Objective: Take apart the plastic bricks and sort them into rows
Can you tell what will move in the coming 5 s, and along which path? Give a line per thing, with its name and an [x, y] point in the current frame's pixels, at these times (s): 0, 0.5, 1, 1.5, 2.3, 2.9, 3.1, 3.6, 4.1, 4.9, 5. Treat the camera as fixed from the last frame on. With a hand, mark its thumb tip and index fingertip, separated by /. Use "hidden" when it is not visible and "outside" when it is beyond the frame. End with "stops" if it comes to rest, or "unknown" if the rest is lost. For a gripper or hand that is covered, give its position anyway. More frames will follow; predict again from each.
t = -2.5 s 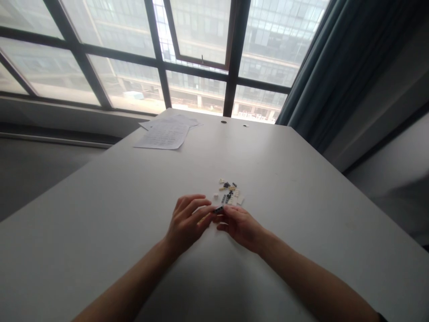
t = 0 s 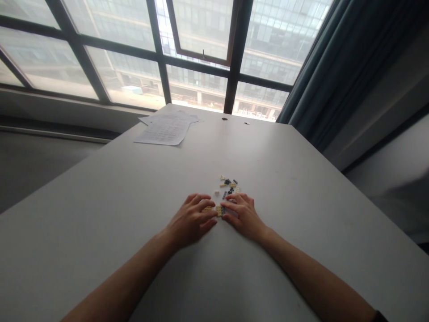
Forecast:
left hand: [215, 220]/[220, 216] [214, 220]/[220, 216] [214, 220]/[220, 216] [215, 220]/[219, 216] [209, 222]/[210, 205] [209, 222]/[210, 207] [209, 221]/[211, 207] [209, 222]/[210, 207] [218, 230]/[225, 211] [221, 228]/[225, 219] [221, 229]/[226, 219]
right hand: [223, 217]/[220, 205] [228, 216]/[221, 204] [225, 216]/[221, 206] [224, 216]/[221, 205] [223, 218]/[221, 204] [224, 217]/[223, 204] [221, 214]/[223, 200] [225, 211]/[219, 207] [230, 213]/[220, 208] [229, 217]/[227, 215] [228, 217]/[225, 214]

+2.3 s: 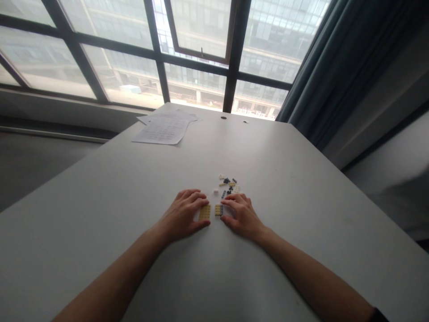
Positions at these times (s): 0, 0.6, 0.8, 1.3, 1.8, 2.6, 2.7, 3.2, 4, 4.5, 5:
left hand: [208, 221]/[209, 205] [208, 221]/[210, 206] [208, 221]/[210, 206] [208, 221]/[209, 206] [217, 229]/[224, 210] [220, 227]/[224, 218] [220, 228]/[225, 218] [214, 220]/[218, 214] [215, 223]/[220, 215] [214, 223]/[220, 215] [206, 221]/[208, 202]
right hand: [223, 218]/[220, 203] [223, 216]/[222, 204] [220, 213]/[222, 199] [224, 211]/[218, 206] [229, 212]/[219, 208] [228, 216]/[226, 214] [228, 216]/[224, 213] [224, 219]/[222, 204] [237, 211]/[229, 203] [229, 215]/[222, 209] [219, 221]/[219, 206]

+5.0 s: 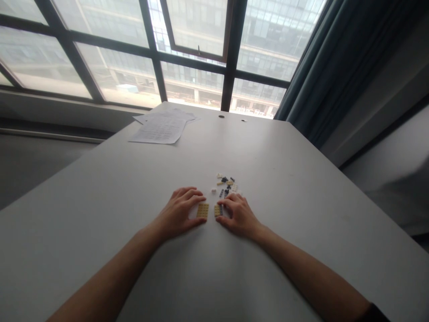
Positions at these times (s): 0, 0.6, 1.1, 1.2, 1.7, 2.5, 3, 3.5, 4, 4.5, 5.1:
narrow gray brick: [221, 193] [221, 193] [221, 193] [221, 193] [224, 199] [228, 210] stops
right hand: [217, 220]/[217, 204] [216, 219]/[217, 202] [233, 203]/[231, 194] [234, 199]/[233, 189] [221, 196]/[222, 190] [230, 214]/[227, 205] [230, 200]/[229, 191] [225, 198]/[226, 191] [225, 195]/[226, 189] [228, 192]/[224, 186] [220, 191]/[221, 188]

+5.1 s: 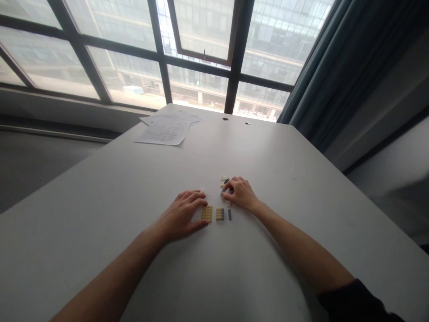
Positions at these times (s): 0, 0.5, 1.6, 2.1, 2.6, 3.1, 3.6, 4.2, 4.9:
wider gray brick: [224, 192] [243, 198] [233, 213] stops
white studded brick: hidden [231, 202] [231, 202] [237, 204] [244, 205] [238, 213] stops
left hand: [206, 222]/[207, 206] [209, 221]/[209, 206] [222, 230]/[226, 211] [221, 229]/[225, 212] [226, 237]/[230, 219] [227, 240]/[231, 218] [228, 238]/[232, 217] [226, 232]/[226, 220] [220, 221]/[219, 215]
right hand: [223, 193]/[225, 190] [243, 203]/[240, 201] [236, 204]/[236, 197] [228, 202]/[229, 198] [247, 206]/[245, 204] [238, 220]/[238, 209] [236, 219]/[236, 210] [246, 204]/[245, 195] [237, 190]/[235, 186]

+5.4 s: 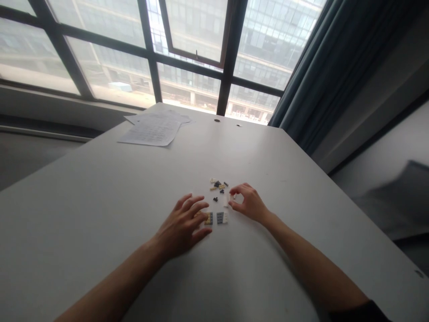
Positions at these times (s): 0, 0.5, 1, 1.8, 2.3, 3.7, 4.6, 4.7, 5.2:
white studded brick: [230, 198] [229, 216] stops
smooth white tile: hidden [233, 194] [233, 194] [233, 197] [236, 206] [228, 231] stops
small white square brick: [192, 195] [192, 195] [192, 195] [192, 195] [192, 195] [192, 195] [194, 195] [202, 194] [228, 204]
left hand: [208, 228]/[208, 221] [214, 243]/[220, 222] [212, 234]/[218, 218] [224, 205]/[226, 200] [203, 213]/[208, 208] [223, 259]/[230, 240] [195, 196]/[197, 193] [203, 195]/[205, 192] [227, 207]/[227, 207]
right hand: [232, 202]/[230, 196] [232, 222]/[229, 213] [236, 209]/[234, 199] [235, 198]/[232, 194] [241, 209]/[237, 205] [233, 242]/[232, 240] [242, 219]/[239, 217] [242, 217]/[239, 214] [231, 205]/[227, 206]

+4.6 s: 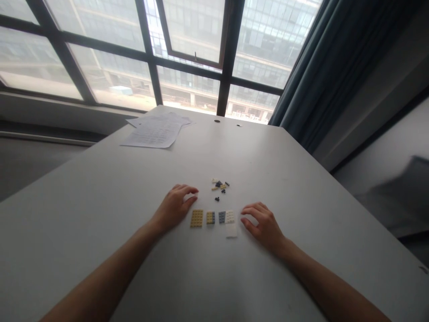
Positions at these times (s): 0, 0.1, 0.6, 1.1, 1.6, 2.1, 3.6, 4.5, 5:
small white square brick: [196, 195] [204, 193] [230, 203] [231, 207] [231, 208] [239, 197] [230, 209] [230, 209] hidden
left hand: [198, 196]/[199, 193] [205, 195]/[207, 192] [229, 206]/[229, 206] [187, 182]/[188, 181] [191, 186]/[193, 185] [193, 187]/[195, 188] [196, 191]/[199, 190] [211, 200]/[215, 204] [214, 202]/[216, 203]
right hand: [244, 218]/[241, 216] [244, 216]/[241, 213] [233, 204]/[229, 205] [233, 207]/[232, 208] [232, 208]/[231, 209] [239, 194]/[239, 199] [237, 202]/[234, 201] [239, 198]/[237, 197] [222, 190]/[226, 192]

